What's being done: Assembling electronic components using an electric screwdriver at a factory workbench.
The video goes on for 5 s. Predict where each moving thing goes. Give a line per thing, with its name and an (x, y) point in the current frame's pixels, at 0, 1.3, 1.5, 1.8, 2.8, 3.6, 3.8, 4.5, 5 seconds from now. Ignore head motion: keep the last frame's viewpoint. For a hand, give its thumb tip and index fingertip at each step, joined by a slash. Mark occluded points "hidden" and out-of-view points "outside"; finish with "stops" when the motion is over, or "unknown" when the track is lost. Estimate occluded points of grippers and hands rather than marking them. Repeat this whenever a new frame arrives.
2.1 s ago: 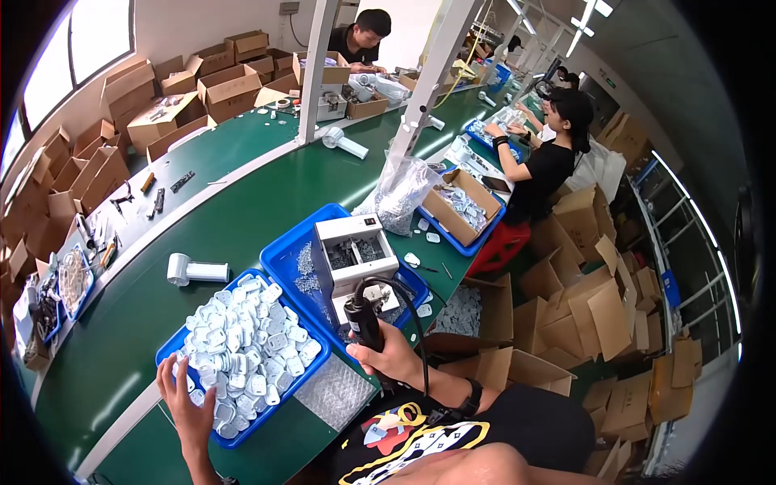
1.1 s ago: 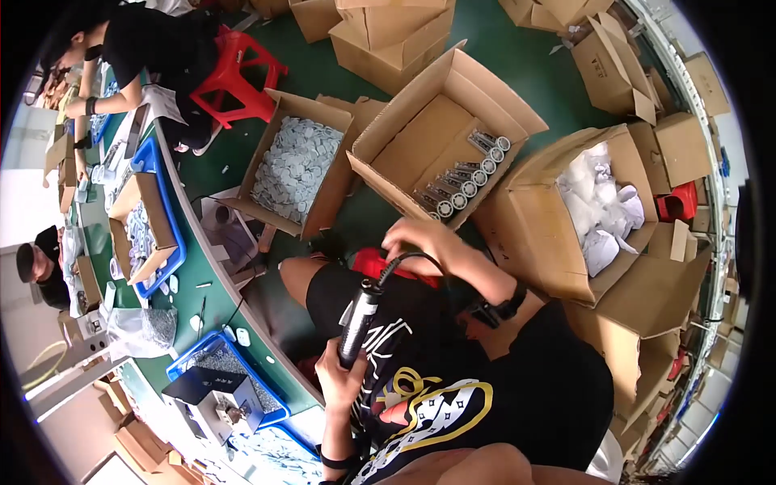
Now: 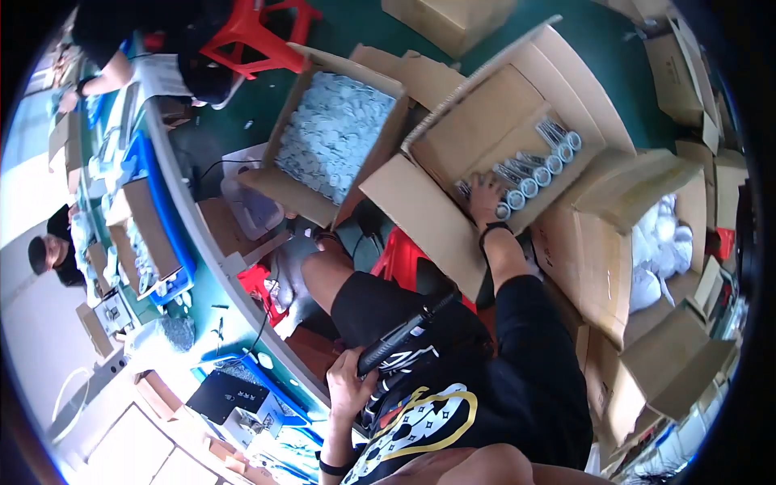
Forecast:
black electric screwdriver: (394, 341) (408, 377) (405, 390) (373, 407) (354, 447) (293, 460) (323, 447) (285, 439) (286, 449)
pale blue handheld fan: hidden (429, 266) (254, 442) outside (394, 449) (394, 449) (402, 452) (349, 457) (334, 436)
pale blue handheld fan: hidden (337, 334) (245, 447) outside (375, 476) stops
pale blue handheld fan: hidden (281, 365) (226, 456) outside (368, 481) stops
left hand: (375, 372)/(365, 354) (390, 397)/(376, 383) (395, 404)/(380, 395) (386, 411)/(368, 408) (381, 442)/(364, 444) (385, 475)/outside (411, 466)/(406, 477) outside/(328, 479) (317, 468)/(308, 454)
right hand: (475, 203)/(480, 179) (361, 379)/(303, 246) outside/(178, 416) outside (379, 480)/outside (315, 464)/(293, 454) (333, 444)/(312, 445) (298, 442)/(282, 435) (318, 462)/(289, 443)

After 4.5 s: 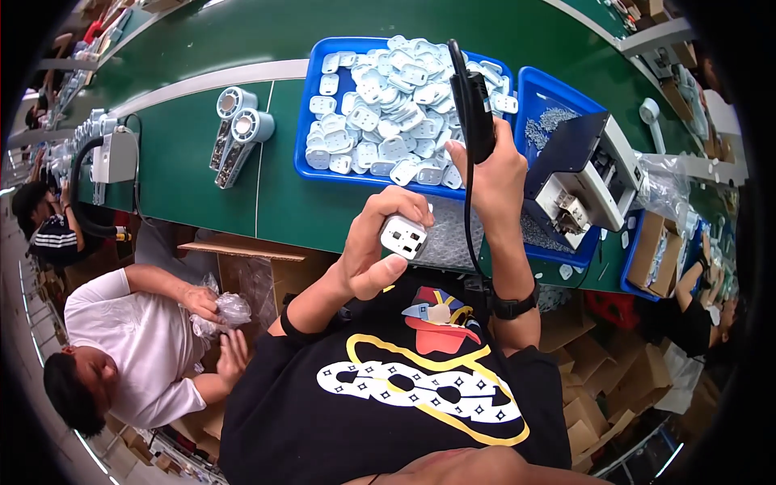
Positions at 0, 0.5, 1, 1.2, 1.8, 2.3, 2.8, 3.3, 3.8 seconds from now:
black electric screwdriver: (477, 121) (545, 256) (643, 255) (636, 266) (635, 291) (637, 284) (614, 313) (611, 286) (633, 253)
pale blue handheld fan: (405, 230) (466, 241) (476, 251) (477, 251) (481, 249) stops
small pale blue end cover: hidden (490, 268) (493, 271) (493, 273) (499, 272) (500, 272) (503, 272) (502, 279) (500, 272)
left hand: (401, 263)/(414, 207) (501, 284)/(500, 242) (502, 253)/(498, 256) (504, 251)/(499, 255) (508, 248)/(501, 254) stops
right hand: (461, 143)/(486, 128) (494, 270)/(531, 234) (633, 243)/(656, 227) (632, 253)/(657, 233) (635, 266)/(663, 250) (632, 252)/(660, 241) (629, 347)/(665, 294) (615, 329)/(648, 273) (634, 237)/(654, 225)

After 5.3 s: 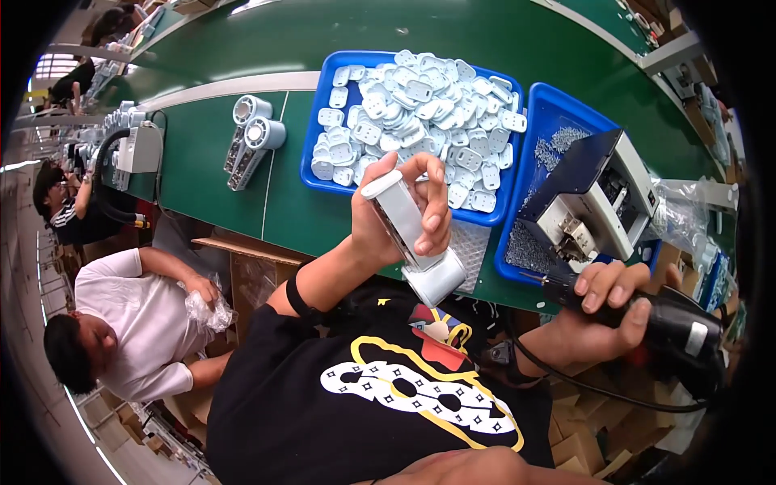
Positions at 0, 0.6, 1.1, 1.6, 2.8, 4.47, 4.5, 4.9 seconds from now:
black electric screwdriver: (637, 315) (480, 135) (463, 129) (534, 218) (636, 293) (617, 330) (611, 344) (570, 371)
pale blue handheld fan: (412, 236) outside outside stops
pale blue handheld fan: (256, 148) (259, 147) (261, 146) (260, 201) (470, 270) (472, 281) stops
small pale blue end cover: (381, 184) outside (399, 3) (399, 3) hidden hidden hidden hidden
small pale blue end cover: hidden hidden hidden (487, 236) (491, 291) (493, 299) stops
left hand: (385, 141)/(436, 178) (400, 2)/outside (263, 179)/(241, 154) (286, 210)/(240, 192) (485, 327)/(496, 275) (487, 333)/(500, 280) stops
right hand: (641, 306)/(661, 261) (463, 164)/(496, 135) (466, 162)/(487, 125) (485, 226)/(528, 177) (631, 289)/(656, 266) (634, 318)/(659, 290) (628, 353)/(661, 320) (564, 435)/(626, 378)

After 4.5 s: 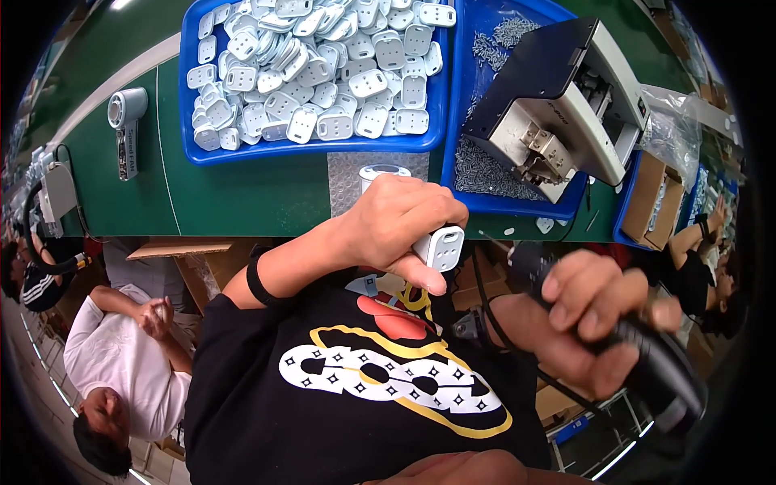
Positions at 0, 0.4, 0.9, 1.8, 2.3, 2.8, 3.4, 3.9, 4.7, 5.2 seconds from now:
black electric screwdriver: (612, 333) (557, 382) (561, 373) (559, 378) (559, 383) (565, 377) (618, 343) (584, 356) (588, 354) (667, 308)
right hand: (635, 357)/(677, 304) (545, 467)/(629, 405) (543, 465)/(634, 396) (540, 474)/(657, 404) (542, 449)/(637, 450) (562, 464)/(642, 447) (610, 471)/(679, 407) (608, 470)/(661, 388) (615, 469)/(663, 384) (644, 417)/(712, 352)

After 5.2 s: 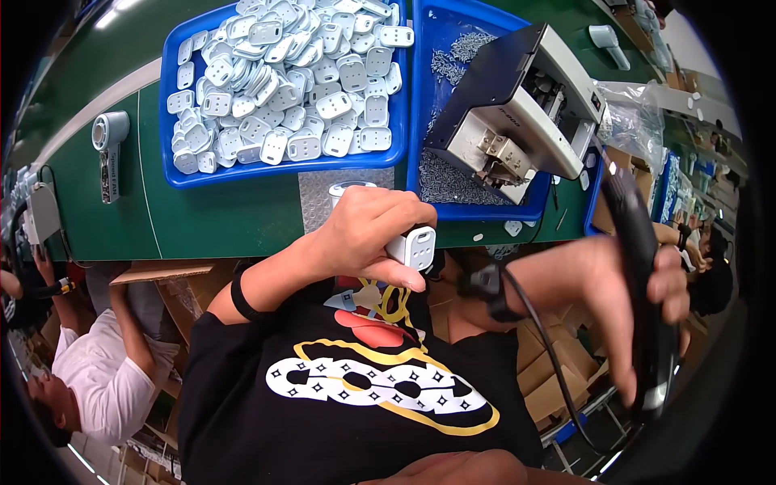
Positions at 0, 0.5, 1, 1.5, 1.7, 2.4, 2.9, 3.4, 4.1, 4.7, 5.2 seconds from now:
black electric screwdriver: (643, 285) (489, 252) (536, 259) (605, 187) (608, 223) (559, 194) (558, 201) stops
pale blue handheld fan: (392, 228) (384, 227) (398, 223) (378, 230) (376, 223) (396, 222) (384, 243) (322, 290) (332, 336) (323, 328) (331, 329)
small pale blue end cover: (421, 249) (416, 246) (489, 231) hidden hidden hidden hidden hidden hidden hidden hidden
left hand: (422, 302)/(425, 220) (407, 310)/(421, 212) (429, 299)/(442, 206) (406, 282)/(416, 217) (381, 255)/(392, 200) (377, 236)/(382, 199) (367, 266)/(366, 221) (266, 294)/(299, 249) (321, 304)/(343, 321) (271, 370)/(298, 318) (308, 323)/(332, 291)
right hand: (637, 392)/(698, 317) (421, 263)/(476, 203) (484, 234)/(527, 208) (587, 167)/(602, 169) (585, 195)/(610, 182) (577, 176)/(572, 162) (441, 258)/(459, 207) (363, 299)/(366, 263) (348, 346)/(365, 346) (347, 329)/(350, 313) (357, 346)/(355, 322)

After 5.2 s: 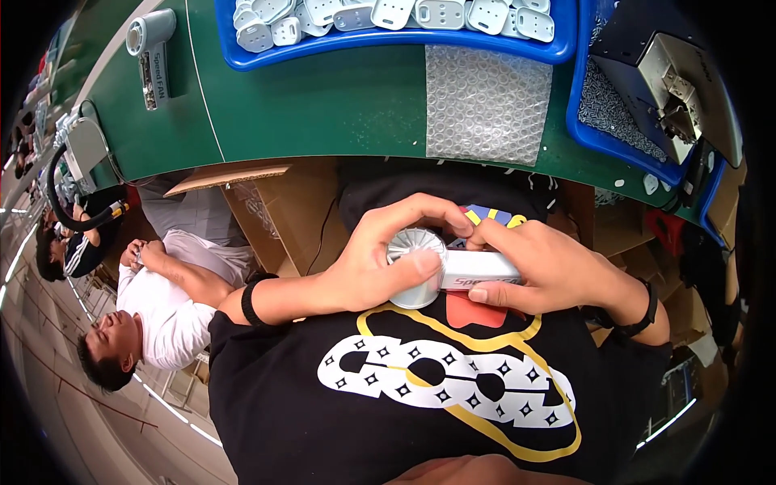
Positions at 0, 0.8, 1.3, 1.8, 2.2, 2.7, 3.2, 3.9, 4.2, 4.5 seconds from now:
black electric screwdriver: (691, 179) (691, 179) (691, 179) (691, 179) (691, 179) (691, 179) (691, 179) (726, 188) hidden (695, 173)
pale blue handheld fan: (451, 268) (456, 268) (511, 226) (472, 134) (498, 138) (532, 155) (574, 185) (562, 136) (552, 141) (544, 143)
small pale blue end cover: hidden hidden hidden (535, 1) outside (555, 197) (571, 235) (574, 157) (576, 166) (581, 178)
left hand: (431, 261)/(463, 218) (453, 230)/(461, 230) (521, 284)/(533, 210) (470, 162)/(501, 100) (521, 213)/(516, 111) (556, 259)/(562, 151) (572, 276)/(594, 196) (580, 182)/(582, 114) (575, 207)/(580, 139) (572, 215)/(584, 145)
right hand: (475, 294)/(476, 260) (472, 289)/(471, 252) (546, 238)/(530, 174) (525, 35)/(538, 17) (541, 24)/(551, 4) (552, 187)/(584, 142) (646, 209)/(653, 182) (718, 188)/(731, 175) unknown

